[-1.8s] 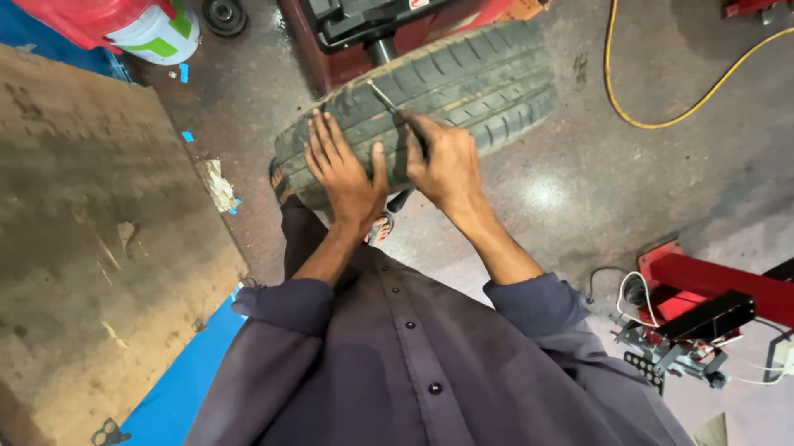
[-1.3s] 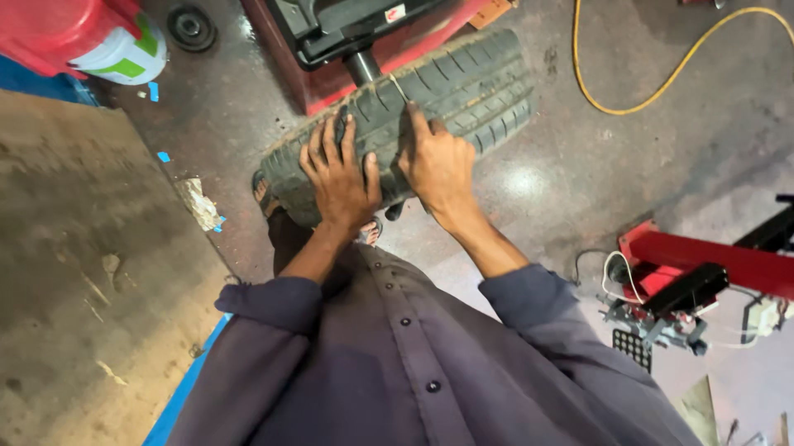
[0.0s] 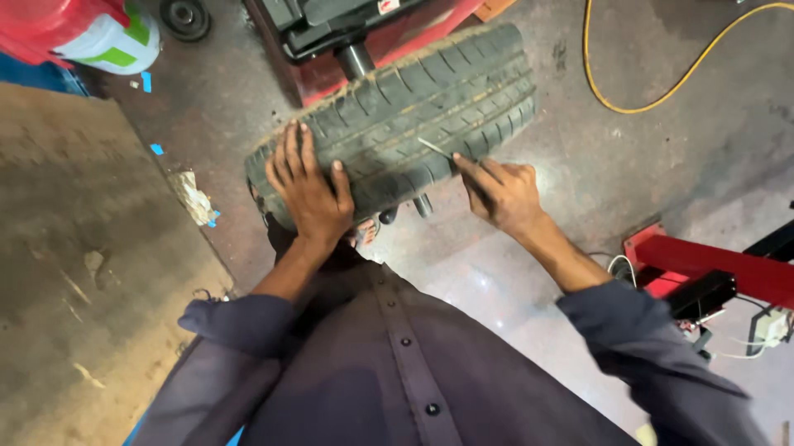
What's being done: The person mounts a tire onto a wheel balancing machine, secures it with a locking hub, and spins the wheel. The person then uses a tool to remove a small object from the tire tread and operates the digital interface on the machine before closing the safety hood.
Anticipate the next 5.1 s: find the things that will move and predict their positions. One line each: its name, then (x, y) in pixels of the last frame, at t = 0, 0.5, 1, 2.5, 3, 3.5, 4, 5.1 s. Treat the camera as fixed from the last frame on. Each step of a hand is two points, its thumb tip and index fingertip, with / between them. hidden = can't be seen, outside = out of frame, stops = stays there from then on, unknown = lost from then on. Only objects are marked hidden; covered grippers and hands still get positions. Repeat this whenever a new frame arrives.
thin screwdriver: (449, 156) (423, 155) (441, 174) (438, 149) (453, 160) (441, 152) (455, 148) (439, 160)
left hand: (337, 159)/(302, 122) (349, 160)/(324, 116) (321, 161)/(282, 122) (355, 141)/(322, 96) (352, 146)/(319, 101) (344, 143)/(312, 101) (331, 124)/(332, 87) (361, 119)/(331, 79)
right hand: (467, 173)/(453, 148) (436, 179)/(439, 162) (447, 192)/(446, 178) (450, 179)/(444, 159) (472, 180)/(462, 161) (466, 185)/(446, 152) (459, 175)/(464, 157) (464, 188)/(442, 152)

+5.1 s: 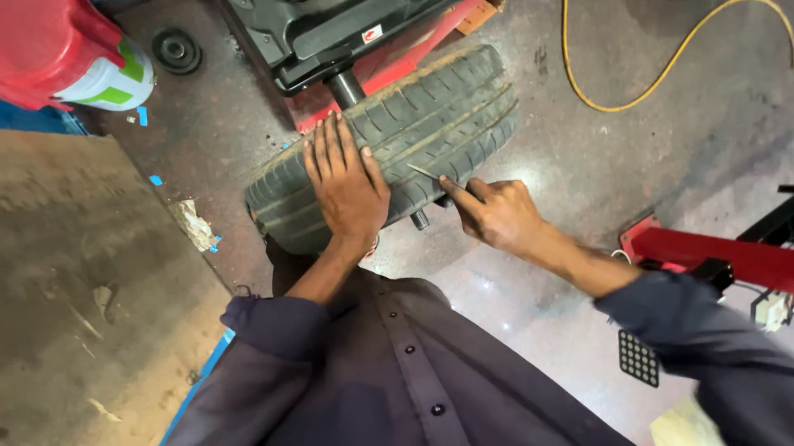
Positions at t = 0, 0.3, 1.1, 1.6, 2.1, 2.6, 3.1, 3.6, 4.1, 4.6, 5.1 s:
car wheel with tire: (385, 146) (392, 146) (388, 145) (393, 148) (401, 143) (400, 127) stops
thin screwdriver: (439, 180) (446, 173) (456, 143) (465, 189) (495, 148) outside outside outside outside outside outside
left hand: (365, 147)/(336, 113) (365, 152)/(342, 116) (433, 141)/(414, 95) (371, 217)/(339, 156) (385, 213)/(334, 146) (274, 135)/(275, 96) (160, 31)/(169, 40) outside outside outside outside
right hand: (465, 205)/(442, 173) (451, 194)/(448, 173) (461, 161)/(461, 148) (472, 211)/(473, 197) (486, 179)/(499, 154) outside outside (256, 1)/outside (296, 37)/(318, 21) outside outside

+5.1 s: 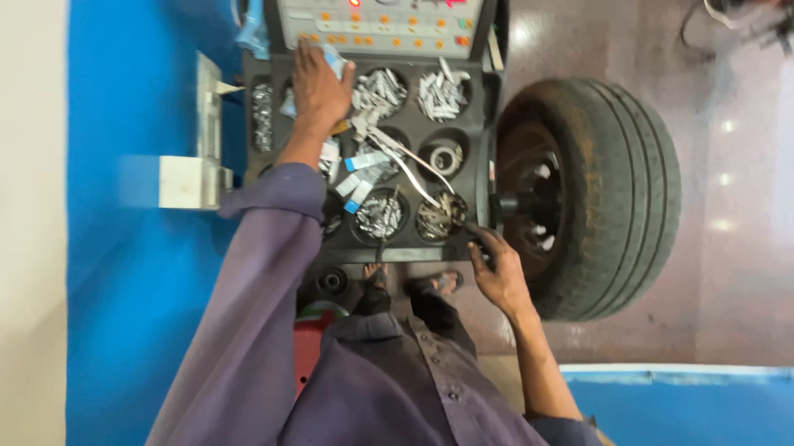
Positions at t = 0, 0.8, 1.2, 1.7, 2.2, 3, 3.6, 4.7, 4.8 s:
sliding distance gauge arm with black handle: (494, 208) (494, 208) (489, 192) (489, 196) (509, 219) (509, 218) (509, 218) (544, 216) (546, 218)
left hand: (350, 65)/(309, 44) (483, 196)/(479, 193) (513, 208)/(496, 181) (507, 217)/(496, 191) (519, 223)/(518, 211) (521, 222)/(521, 213) (527, 220)/(525, 211) (551, 205)/(549, 199) (552, 208)/(550, 205)
right hand: (471, 242)/(472, 223) (513, 170)/(510, 163) (496, 122)/(492, 99) (505, 123)/(510, 102) (538, 213)/(535, 211) (536, 211)/(528, 219) (534, 214)/(526, 216) (531, 240)/(539, 237) (532, 240)/(541, 237)

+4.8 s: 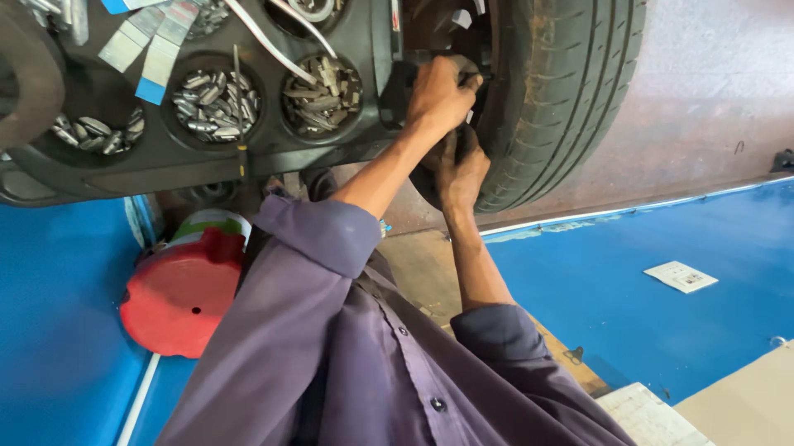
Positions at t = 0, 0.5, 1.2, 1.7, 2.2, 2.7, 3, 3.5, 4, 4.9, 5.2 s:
sliding distance gauge arm with black handle: (466, 92) (464, 96) (444, 95) (418, 100) (458, 88) (464, 95) (457, 100) (457, 100) (407, 92) (410, 70) (410, 70)
left hand: (478, 79)/(475, 74) (482, 78)/(476, 70) (462, 77)/(457, 68) (431, 77)/(423, 69) (469, 72)/(463, 65) (479, 79)/(473, 70) (476, 78)/(469, 68) (476, 79)/(466, 70) (427, 77)/(421, 71) outside outside
right hand: (451, 128)/(462, 121) (457, 127)/(461, 125) (448, 129)/(454, 120) (436, 121)/(436, 109) (440, 131)/(444, 135) (446, 135)/(451, 135) (448, 136)/(449, 135) (450, 132)/(451, 136) (466, 87)/(464, 73) outside outside

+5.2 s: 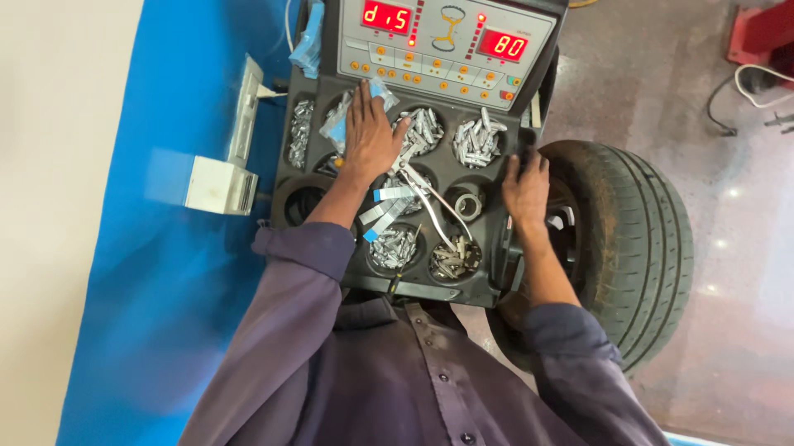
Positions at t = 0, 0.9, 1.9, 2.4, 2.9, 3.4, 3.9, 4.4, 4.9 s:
right hand: (514, 156)/(530, 144) (444, 154)/(463, 127) stops

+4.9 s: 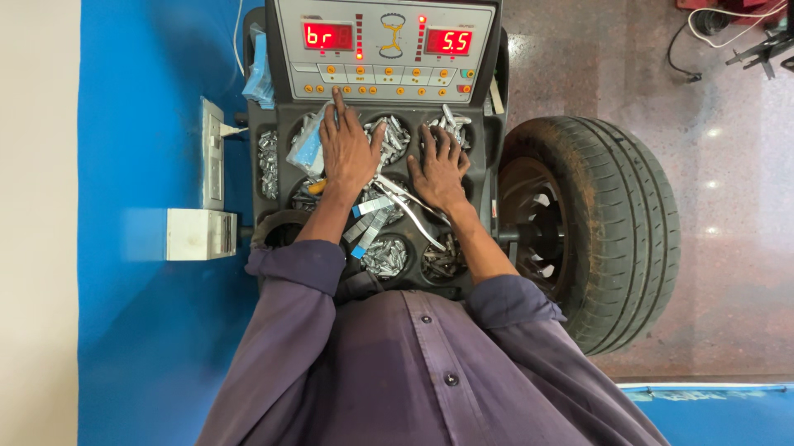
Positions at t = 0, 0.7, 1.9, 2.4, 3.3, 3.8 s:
left hand: (383, 126)/(349, 107) (390, 130)/(366, 114) (400, 132)/(379, 120) (402, 132)/(376, 118) (420, 123)/(392, 91) (442, 172)/(413, 136)
right hand: (409, 161)/(425, 127) (410, 162)/(426, 128) (410, 163)/(426, 128) (410, 162)/(426, 127) (411, 163)/(427, 130) (672, 152)/(707, 123)

